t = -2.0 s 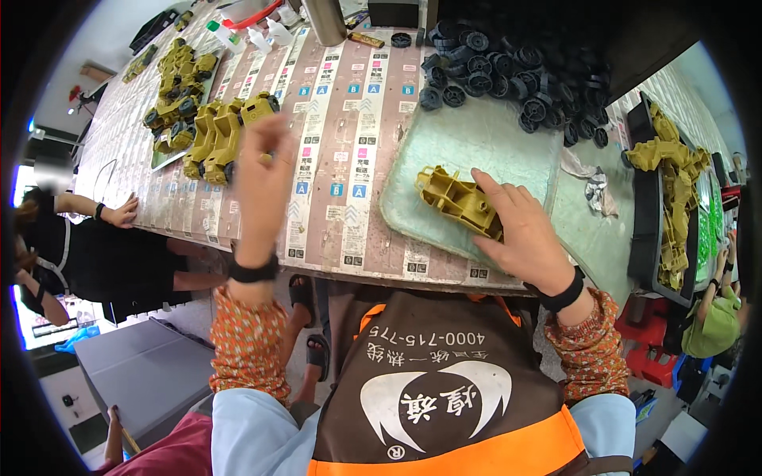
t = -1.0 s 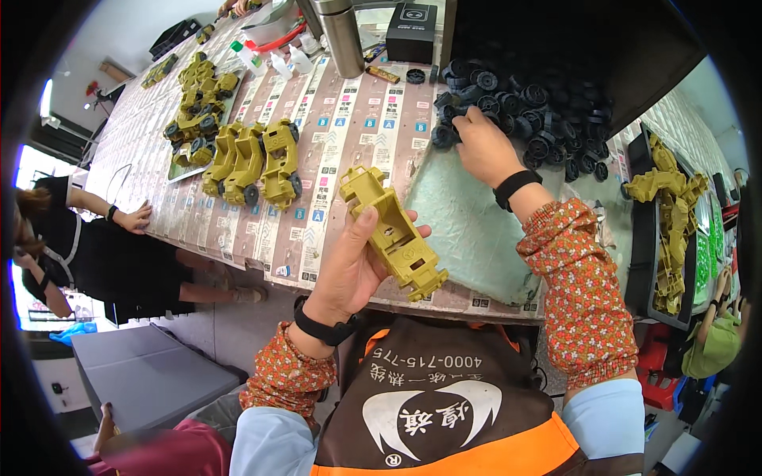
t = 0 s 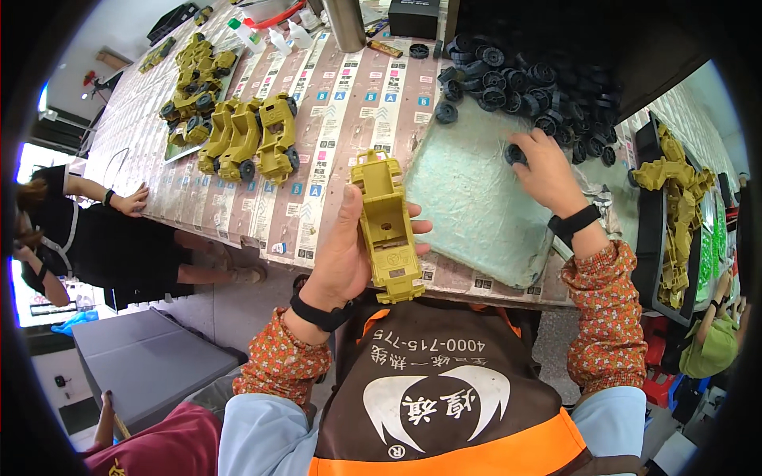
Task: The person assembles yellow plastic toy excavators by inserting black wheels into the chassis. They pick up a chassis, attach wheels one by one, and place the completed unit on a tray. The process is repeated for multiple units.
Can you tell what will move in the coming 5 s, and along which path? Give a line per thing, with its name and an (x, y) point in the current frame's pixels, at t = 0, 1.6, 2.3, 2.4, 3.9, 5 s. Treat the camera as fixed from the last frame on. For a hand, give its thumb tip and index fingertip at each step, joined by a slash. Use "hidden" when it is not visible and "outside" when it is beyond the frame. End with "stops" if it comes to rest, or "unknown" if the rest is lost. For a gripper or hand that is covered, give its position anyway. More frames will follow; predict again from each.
yellow toy chassis: (387, 228) (412, 260) (382, 222) (381, 219) (374, 208) (404, 218)
black toy wheel: (514, 154) (436, 218) (401, 174) (401, 174) (384, 154) (428, 172)
black toy wheel: (445, 113) (445, 113) (445, 112) (446, 112) (424, 254) hidden
left hand: (339, 186)/(397, 181) (381, 202)/(420, 200) (351, 182)/(377, 163) (354, 184)/(374, 159) (375, 190)/(331, 140) (405, 205)/(370, 145)
right hand: (518, 165)/(512, 137) (460, 278)/(450, 210) (454, 124)/(449, 105) (452, 126)/(448, 107) (429, 275)/(424, 236) (453, 292)/(429, 235)

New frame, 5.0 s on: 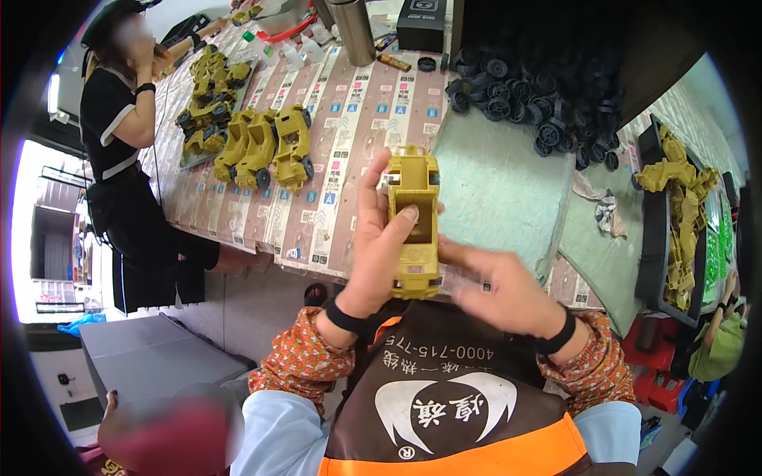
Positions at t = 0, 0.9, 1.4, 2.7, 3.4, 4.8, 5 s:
yellow toy chassis: (413, 223) (415, 203) (414, 206) (414, 229) (420, 234) (422, 252) (421, 260)
black toy wheel: (436, 178) (413, 246) (410, 252) hidden hidden hidden hidden
black toy wheel: hidden (378, 163) (377, 163) (394, 181) hidden hidden hidden
black toy wheel: (543, 146) (543, 146) (542, 137) (442, 173) (446, 181) (451, 205) (449, 211)
left hand: (414, 210)/(381, 154) (400, 180)/(422, 172) (390, 181)/(423, 173) (414, 201)/(406, 172) (427, 212)/(401, 172) (440, 238)/(407, 167) (430, 242)/(416, 183)
right hand: (461, 294)/(437, 239) (537, 152)/(549, 147) (542, 147)/(550, 134) (443, 186)/(458, 171) (450, 196)/(462, 182) (466, 223)/(472, 187) (460, 233)/(461, 202)

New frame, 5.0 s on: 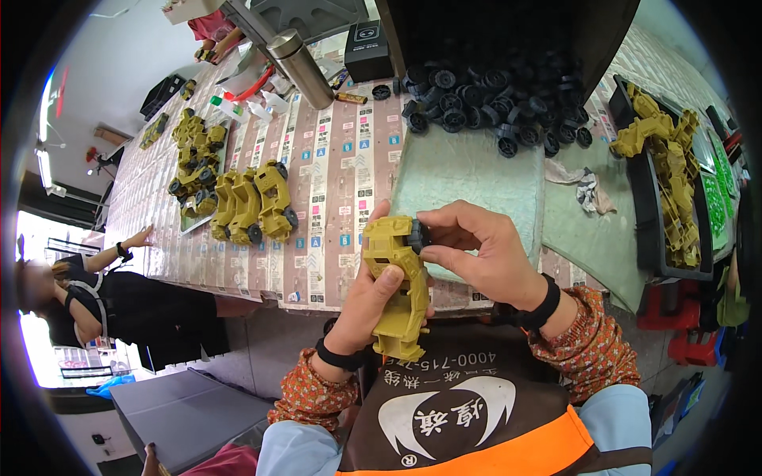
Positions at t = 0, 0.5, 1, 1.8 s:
yellow toy chassis: (398, 286) (409, 294) (381, 255) (365, 242)
black toy wheel: (417, 236) (428, 243) (381, 201) (350, 191)
black toy wheel: (506, 146) (506, 146) (502, 132) (523, 185)
left hand: (397, 270)/(385, 215) (404, 272)/(396, 224) (373, 241)/(389, 222) (357, 228)/(374, 213)
right hand: (429, 254)/(424, 225) (440, 259)/(434, 228) (515, 153)/(505, 145) (528, 191)/(517, 170)

